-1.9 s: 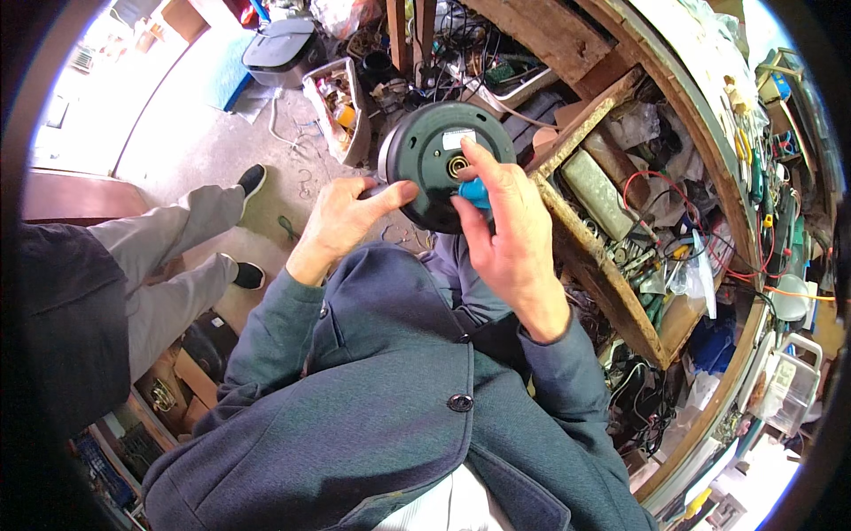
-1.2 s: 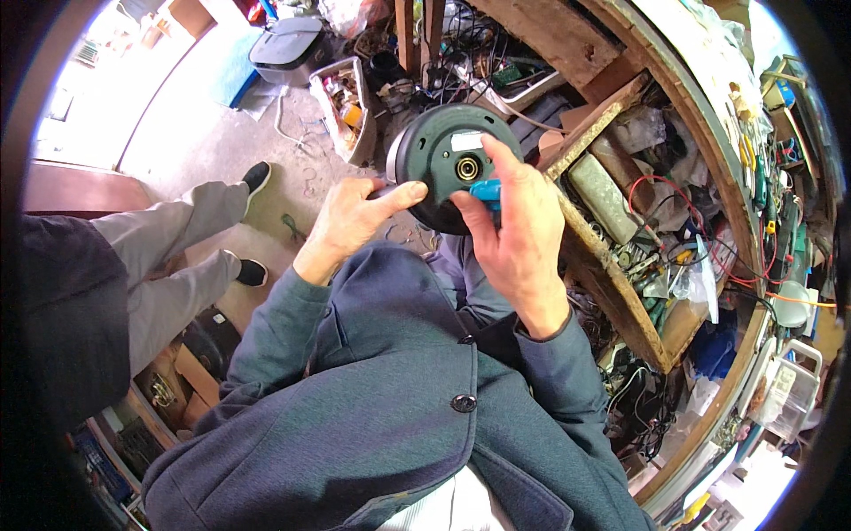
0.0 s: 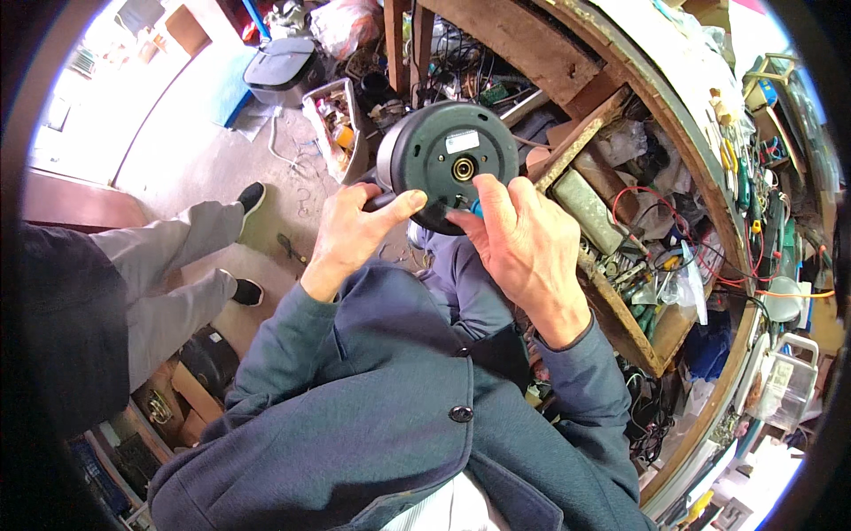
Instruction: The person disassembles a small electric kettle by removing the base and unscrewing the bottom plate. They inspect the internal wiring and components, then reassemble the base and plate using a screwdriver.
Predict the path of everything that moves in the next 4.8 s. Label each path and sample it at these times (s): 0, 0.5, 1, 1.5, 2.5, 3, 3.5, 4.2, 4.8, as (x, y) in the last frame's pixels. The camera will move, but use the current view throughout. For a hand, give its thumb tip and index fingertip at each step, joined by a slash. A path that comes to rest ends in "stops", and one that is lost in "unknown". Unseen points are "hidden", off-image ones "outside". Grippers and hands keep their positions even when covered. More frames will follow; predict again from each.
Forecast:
stainless steel electric kettle: (443, 167) (452, 152) (451, 154) (452, 156) (449, 155) (447, 152) (444, 151) (457, 134) (456, 135)
teal-handled screwdriver: (476, 207) (485, 199) (491, 199) (489, 201) (495, 200) (496, 213) (498, 225) (505, 209) (512, 193)
left hand: (416, 197)/(386, 215) (429, 189)/(394, 204) (430, 196)/(393, 202) (430, 196)/(393, 206) (433, 198)/(393, 207) (429, 204)/(394, 191) (437, 211)/(388, 198) (443, 201)/(398, 184) (438, 196)/(394, 181)
right hand: (475, 217)/(483, 191) (483, 213)/(497, 194) (486, 213)/(496, 193) (485, 222)/(492, 187) (484, 217)/(496, 187) (486, 230)/(503, 209) (485, 221)/(499, 210) (489, 222)/(506, 207) (500, 204)/(507, 169)

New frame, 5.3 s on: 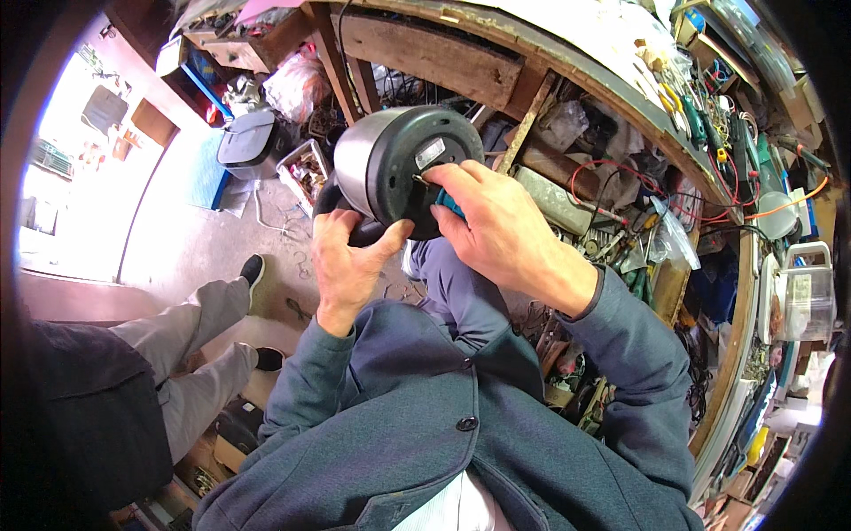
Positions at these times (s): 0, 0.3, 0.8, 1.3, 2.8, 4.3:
stainless steel electric kettle: (403, 170) (397, 166) (397, 162) (399, 166) (401, 166) (513, 22)
left hand: (405, 232)/(366, 225) (407, 233)/(364, 221) (424, 234)/(369, 230) (416, 236)/(377, 220) (408, 234)/(363, 221) (524, 151)/(524, 96)
right hand: (440, 212)/(438, 182) (456, 206)/(450, 188) (460, 221)/(464, 198) (463, 228)/(460, 213) (480, 189)/(479, 177) (457, 27)/(491, 47)

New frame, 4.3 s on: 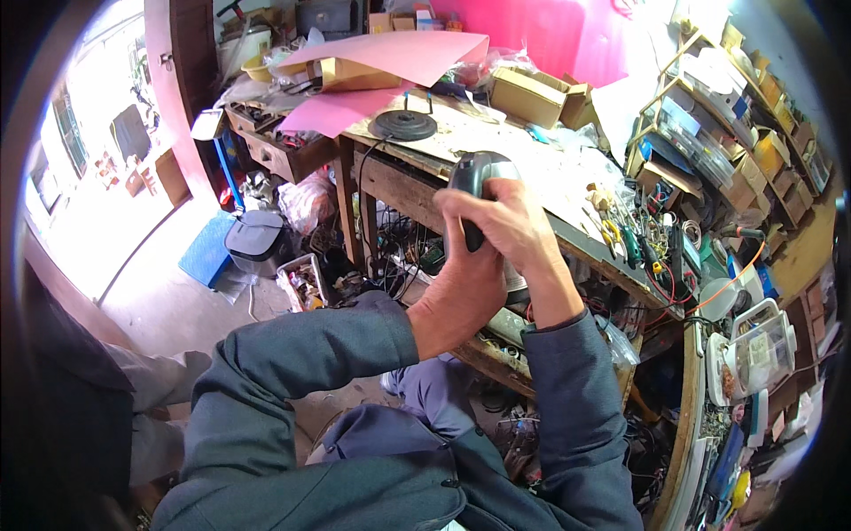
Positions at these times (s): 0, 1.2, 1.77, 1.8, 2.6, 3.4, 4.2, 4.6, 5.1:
stainless steel electric kettle: (484, 192) (482, 243) (487, 262) (488, 264) (485, 266) (479, 267) (472, 244) (405, 89) (399, 81)
red and black multimeter probes: hidden (551, 340) (572, 303) (568, 304) (563, 296) (557, 296) (570, 301) (512, 310) (510, 302)
left hand: (485, 285)/(488, 245) (471, 312)/(443, 275) (465, 298)/(428, 278) (466, 299)/(427, 281) (460, 303)/(424, 283) (450, 307)/(419, 285) (458, 306)/(414, 274) (405, 160)/(381, 123) (384, 129)/(381, 103)
right hand: (447, 200)/(468, 210) (557, 355)/(551, 328) (587, 297)/(585, 291) (575, 297)/(577, 290) (559, 287)/(553, 280) (549, 288)/(545, 283) (574, 284)/(563, 297) (500, 310)/(500, 314) (499, 304)/(496, 306)

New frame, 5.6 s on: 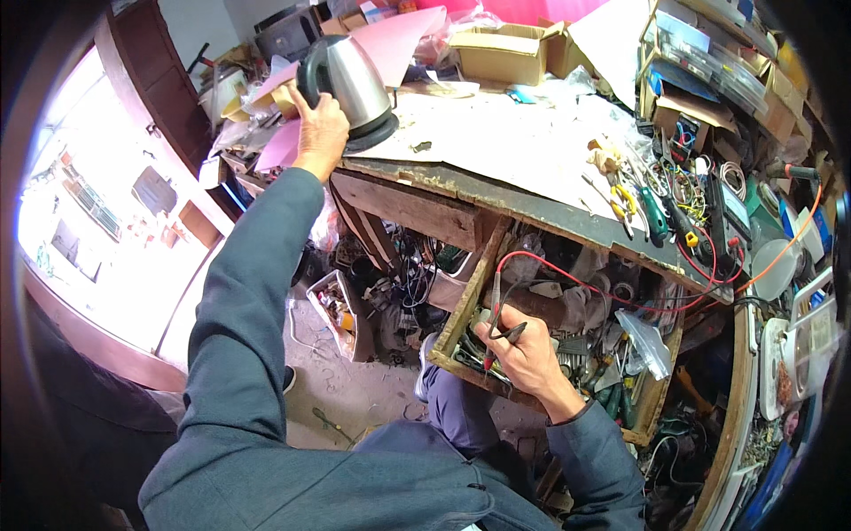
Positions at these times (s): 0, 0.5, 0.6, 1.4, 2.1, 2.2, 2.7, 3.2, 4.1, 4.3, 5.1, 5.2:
stainless steel electric kettle: (348, 86) (346, 90) (344, 89) (347, 95) (356, 87) (356, 88) (361, 93) (361, 103) (356, 92) stops
red and black multimeter probes: (496, 324) (500, 325) (502, 325) (501, 323) (499, 328) (499, 327) (499, 329) (509, 324) (530, 311) (539, 306) (520, 315) (512, 319)
black power cord with plug: hidden hidden hidden hidden hidden hidden hidden hidden (382, 281) (395, 320) (416, 341) (423, 340)
left hand: (338, 125)/(333, 117) (340, 138)/(331, 122) (333, 134)/(328, 124) (335, 138)/(327, 123) (342, 124)/(338, 116) (340, 124)/(336, 117) (347, 126)/(341, 126) (357, 119)/(358, 107) (388, 259)/(390, 264) (412, 322)/(412, 328) (417, 346)/(429, 332) (417, 341)/(431, 325)
right hand: (480, 327)/(485, 325) (483, 329)/(490, 330) (486, 330)/(492, 331) (486, 329)/(491, 329) (481, 331)/(497, 335) (482, 330)/(498, 335) (483, 332)/(494, 334) (488, 331)/(493, 334) (508, 316)/(511, 322) (519, 311)/(521, 317) (510, 305)/(500, 301) (502, 307)/(495, 303)

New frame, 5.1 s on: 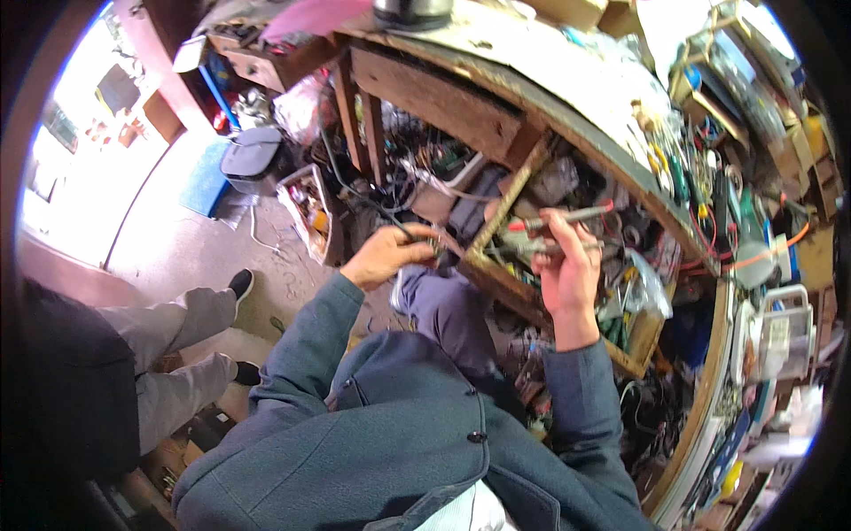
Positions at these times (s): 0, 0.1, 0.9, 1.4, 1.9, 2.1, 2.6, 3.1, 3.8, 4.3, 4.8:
stainless steel electric kettle: (412, 11) (412, 11) (412, 11) (412, 11) (412, 11) (412, 11) outside outside (600, 47) stops
red and black multimeter probes: (558, 231) (552, 233) (504, 233) (512, 229) (599, 237) (588, 277) hidden hidden hidden hidden hidden
black power cord with plug: (428, 244) (448, 242) (441, 236) (443, 228) (501, 220) (519, 231) (527, 250) (531, 256) (534, 259) stops
left hand: (430, 249)/(442, 236) (444, 242)/(456, 227) (446, 243)/(452, 221) (448, 227)/(454, 216) (519, 224)/(521, 213) (535, 236)/(532, 225) (542, 258)/(529, 243) (544, 259)/(530, 241) (552, 267)/(540, 249) (550, 272)/(537, 251) (546, 273)/(539, 251)
right hand: (560, 218)/(548, 213) (555, 219)/(544, 214) (518, 217)/(510, 226) (526, 216)/(520, 223) (597, 226)/(592, 237) (611, 301)/(618, 288) outside outside (636, 44)/(656, 37) (448, 35)/(444, 25) (442, 36)/(442, 30)

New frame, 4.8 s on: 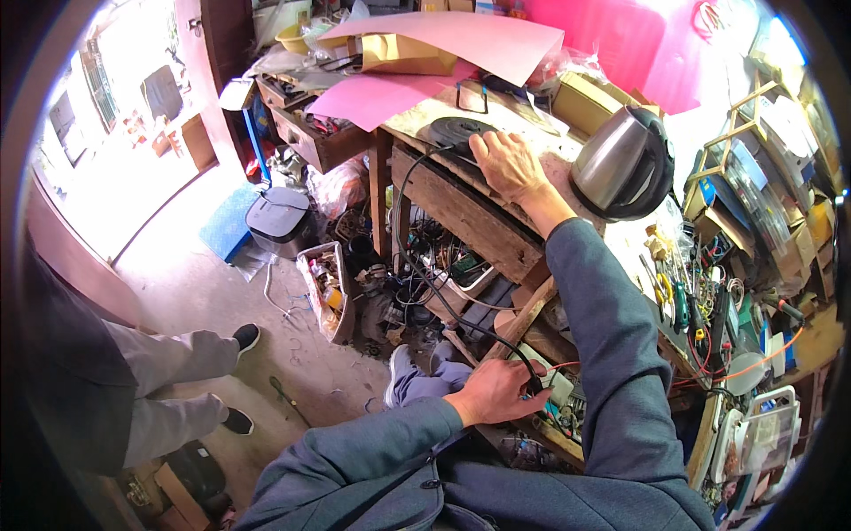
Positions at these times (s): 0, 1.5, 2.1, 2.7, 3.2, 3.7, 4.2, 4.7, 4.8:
round black kettle power base: (463, 135) (391, 333) (352, 389) (360, 404) (368, 402) (359, 416) (352, 421) (369, 416) (372, 415)
left hand: (544, 395)/(541, 374) (308, 364)/(351, 326) (344, 388)/(339, 362) (355, 423)/(354, 388) (349, 410)/(348, 382) (336, 414)/(357, 381) (326, 418)/(352, 396) (353, 418)/(369, 387) (356, 407)/(361, 391)
right hand: (480, 153)/(480, 146) (442, 349)/(449, 348) (396, 380)/(394, 372) (396, 417)/(404, 388) (389, 417)/(405, 387) (376, 437)/(386, 394) (371, 435)/(380, 413) (383, 416)/(400, 407) (391, 402)/(399, 400)

